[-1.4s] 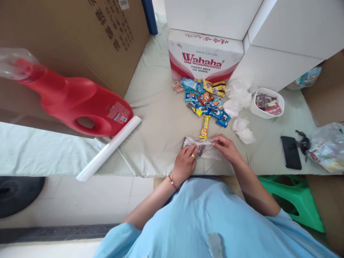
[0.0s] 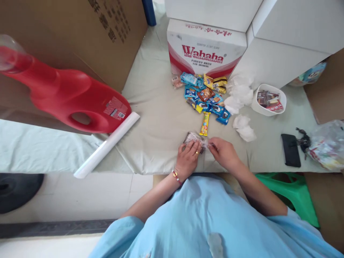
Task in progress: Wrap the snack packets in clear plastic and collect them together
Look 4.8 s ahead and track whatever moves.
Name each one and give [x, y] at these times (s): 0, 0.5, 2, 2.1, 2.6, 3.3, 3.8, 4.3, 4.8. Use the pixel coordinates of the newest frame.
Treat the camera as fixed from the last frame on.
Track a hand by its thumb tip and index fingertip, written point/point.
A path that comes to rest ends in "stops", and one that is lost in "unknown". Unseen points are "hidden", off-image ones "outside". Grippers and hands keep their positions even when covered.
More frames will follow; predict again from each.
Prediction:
dark brown snack packets: [193, 141] [185, 137] [268, 95] [265, 96] [270, 95] stops
clear plastic sheet: [197, 141] [185, 137] [268, 95] [265, 96] [270, 95] stops
clear plastic sheet: [241, 123] [241, 123] [241, 123] [241, 123] [240, 123] [205, 150] [190, 155] [198, 146] [206, 144]
clear plastic sheet: [247, 133] [247, 133] [247, 133] [247, 133] [247, 133] [247, 133] [278, 87] [261, 81] [261, 81]
left hand: [196, 153]/[203, 145] [170, 151]/[176, 147] [165, 160]/[169, 154] [164, 160]/[169, 154] [165, 160]/[169, 155] [209, 149]/[206, 146] [192, 158]/[184, 148] [197, 145]/[194, 149] [201, 150]/[194, 140]
right hand: [208, 146]/[206, 147] [183, 149]/[186, 138] [272, 93]/[273, 91] [269, 96]/[271, 94] [246, 125]/[242, 122] [222, 149]/[220, 145] [271, 92]/[270, 89] [205, 149]/[204, 147] [211, 138]/[212, 141]

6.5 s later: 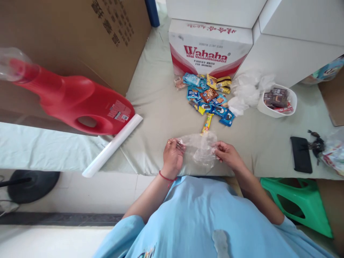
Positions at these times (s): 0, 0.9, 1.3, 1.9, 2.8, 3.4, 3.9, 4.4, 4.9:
clear plastic sheet: [200, 148] [185, 152] [188, 151] [184, 150] [190, 145] [198, 147] stops
long yellow snack bar: [207, 123] [207, 123] [207, 123] [207, 123] [207, 123] [202, 127] [228, 106] hidden hidden
light blue snack packets: [192, 80] [192, 80] [192, 80] [192, 80] [192, 80] [192, 80] [192, 80] [189, 79] [204, 79]
left hand: [177, 137]/[176, 142] [161, 141]/[163, 144] [163, 131]/[162, 134] [154, 148]/[152, 150] [179, 143]/[176, 130] [168, 146]/[168, 137] [178, 144]/[181, 133] [177, 145]/[178, 135] [177, 146]/[178, 134]
right hand: [211, 151]/[212, 148] [196, 153]/[195, 148] [221, 133]/[222, 129] [208, 138]/[209, 139] [208, 144]/[209, 136] [211, 126]/[205, 122] [231, 111]/[229, 105] [192, 84]/[191, 77] [203, 84]/[204, 81]

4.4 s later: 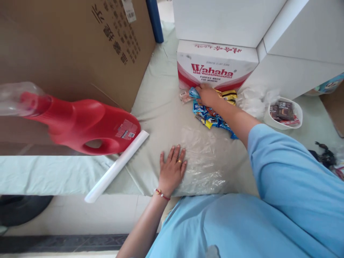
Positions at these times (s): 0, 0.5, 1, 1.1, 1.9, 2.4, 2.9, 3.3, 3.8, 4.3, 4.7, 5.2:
light blue snack packets: [195, 93] [211, 93] [218, 90] [213, 95] [214, 96] [216, 90] [239, 100] [219, 159] [201, 158] [197, 166] [200, 165] [208, 166]
right hand: [197, 97]/[197, 91] [209, 98]/[210, 95] [215, 95]/[215, 93] [215, 95]/[216, 93] [218, 104]/[214, 92] [217, 97]/[215, 89] [233, 107]/[228, 103] [223, 165]/[222, 160] [212, 163]/[205, 157] [199, 181]/[190, 166] [198, 179]/[196, 168] [218, 188]/[213, 174]

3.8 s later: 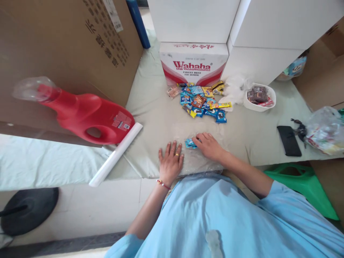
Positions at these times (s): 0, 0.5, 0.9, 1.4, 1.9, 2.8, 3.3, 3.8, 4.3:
clear plastic sheet: [198, 150] [198, 150] [198, 150] [198, 150] [198, 150] [194, 144] [205, 141] [199, 146] [190, 148]
light blue snack packets: [191, 143] [188, 150] [191, 151] [198, 150] stops
left hand: [182, 155]/[182, 145] [182, 155]/[181, 146] [182, 155]/[181, 145] [176, 156]/[176, 147] [168, 169]/[180, 163] [154, 144]/[155, 142] [180, 164]/[186, 154] [186, 152]/[193, 142] [174, 148]/[173, 151]
right hand: [200, 145]/[194, 141] [190, 161]/[181, 149] [190, 161]/[187, 152] [206, 165]/[201, 154] [221, 173]/[215, 171] [206, 155]/[203, 147] [199, 143]/[200, 144] stops

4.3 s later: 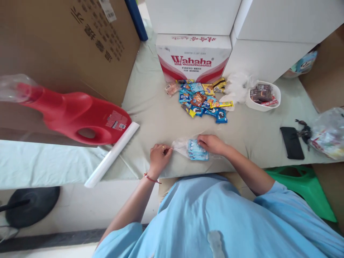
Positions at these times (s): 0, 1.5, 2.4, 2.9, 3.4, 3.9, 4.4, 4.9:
clear plastic sheet: [189, 148] [198, 148] [196, 150] [194, 151] [198, 150] [199, 150] [192, 145] [204, 153]
light blue snack packets: [197, 150] [200, 153] [195, 150] [193, 151] [197, 150] [197, 150] [193, 145] [204, 154]
left hand: [172, 149]/[171, 152] [195, 156]/[198, 149] [187, 153]/[185, 148] [184, 148]/[182, 145] [200, 161]/[203, 153] [199, 164]/[203, 155] [185, 175]/[191, 175] [196, 156]/[196, 151]
right hand: [199, 143]/[197, 144] [195, 139]/[193, 139] [200, 159]/[193, 158] [200, 161]/[192, 162] [208, 156]/[203, 154] [207, 148]/[207, 149] [184, 161]/[183, 149] [209, 146]/[203, 143]

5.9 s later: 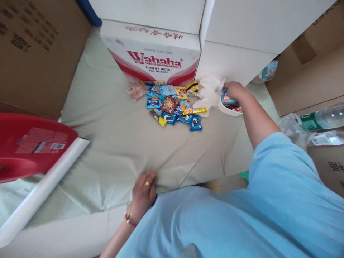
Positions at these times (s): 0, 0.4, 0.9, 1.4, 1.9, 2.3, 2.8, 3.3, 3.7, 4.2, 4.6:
clear plastic sheet: [218, 84] [218, 84] [220, 97] [176, 166] [166, 163] [176, 160] [186, 158] [183, 157] [178, 159] [188, 159] [176, 151]
left hand: [151, 181]/[158, 175] [151, 182]/[159, 177] [149, 178]/[155, 174] [169, 156]/[169, 156] [160, 157]/[160, 155] [166, 165]/[164, 163] [152, 162]/[149, 159] [156, 164]/[156, 163] [134, 169]/[134, 172] [165, 171]/[159, 170] [155, 169]/[149, 168]
right hand: [224, 86]/[224, 91] [236, 87]/[230, 86] [221, 96]/[224, 94] [188, 166]/[188, 158] [173, 171]/[174, 172] [190, 151]/[192, 150] [198, 147]/[201, 147] [206, 147]/[209, 147] [200, 142]/[201, 142] [211, 140]/[211, 138] [198, 127]/[200, 121]

